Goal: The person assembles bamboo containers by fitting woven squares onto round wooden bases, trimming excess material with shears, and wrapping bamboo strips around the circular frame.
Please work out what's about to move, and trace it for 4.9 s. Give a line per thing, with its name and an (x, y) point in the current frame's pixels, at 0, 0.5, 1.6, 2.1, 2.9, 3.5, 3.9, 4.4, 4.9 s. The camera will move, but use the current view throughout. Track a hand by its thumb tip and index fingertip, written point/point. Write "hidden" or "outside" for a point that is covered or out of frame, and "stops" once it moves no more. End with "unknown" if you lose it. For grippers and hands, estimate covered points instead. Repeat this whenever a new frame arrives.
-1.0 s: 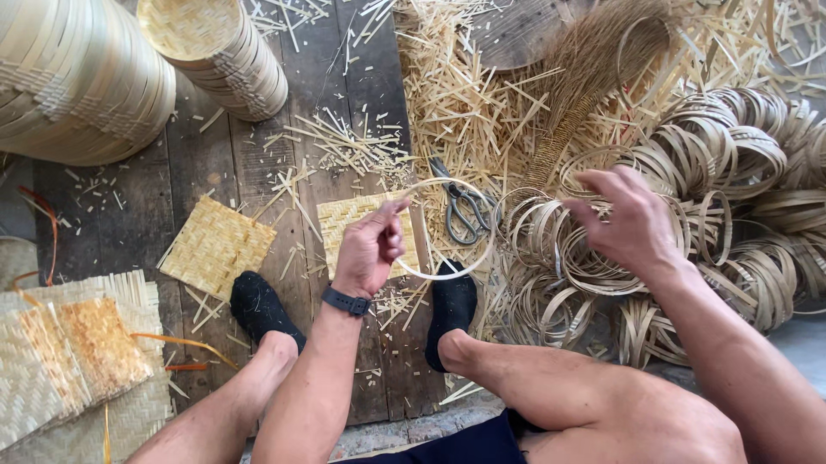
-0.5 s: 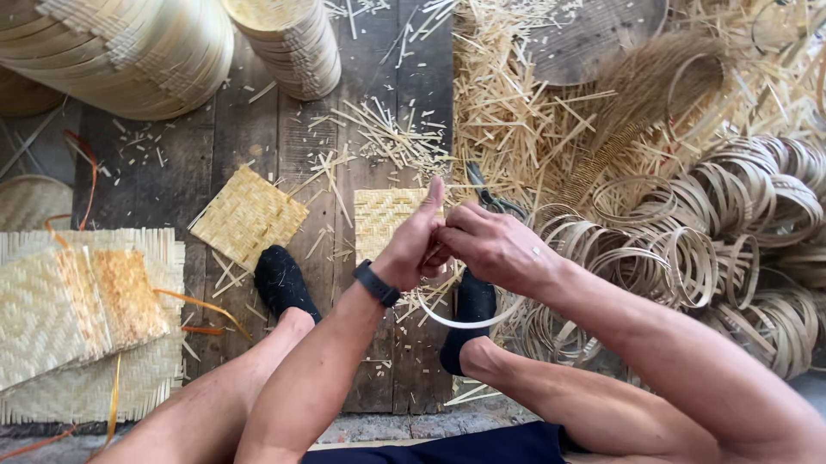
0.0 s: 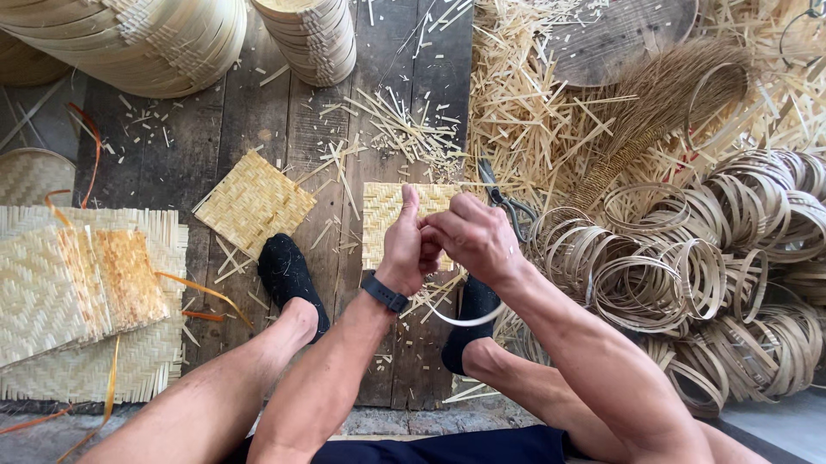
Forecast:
thin bamboo ring: (463, 262) (430, 233) (402, 232) (403, 234) (405, 234) (405, 234) (416, 232) (410, 226) (409, 230)
woven bamboo square: (403, 224) (403, 224) (403, 224) (403, 224) (403, 224) (403, 224) (415, 215) stops
left hand: (407, 188)/(427, 231) (387, 189)/(395, 203) (370, 230)/(366, 226) (369, 233)/(362, 227) (371, 236)/(364, 230) (373, 224)/(368, 220) (410, 197)/(411, 192) (411, 189)/(409, 194) (408, 193)/(396, 188)
right hand: (434, 231)/(433, 221) (476, 191)/(466, 217) (440, 226)/(441, 218) (439, 226)/(442, 223) (437, 229)/(442, 226) (435, 225)/(440, 233) (407, 261)/(402, 273) (435, 203)/(443, 209) (434, 193)/(440, 196)

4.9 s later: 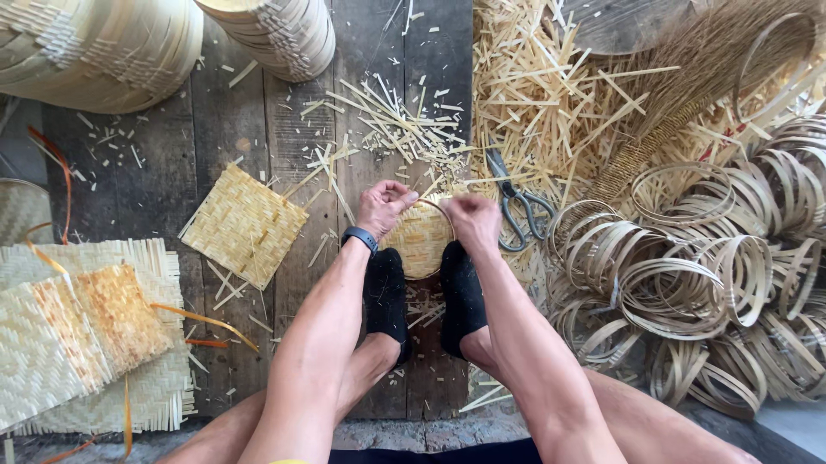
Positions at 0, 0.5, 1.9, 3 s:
left hand: (417, 196)/(404, 188) (383, 229)/(375, 228) (382, 233)/(373, 227) (446, 243)/(418, 205)
right hand: (446, 197)/(454, 198) (386, 208)/(408, 205) (395, 211)/(406, 200) (528, 234)/(542, 210)

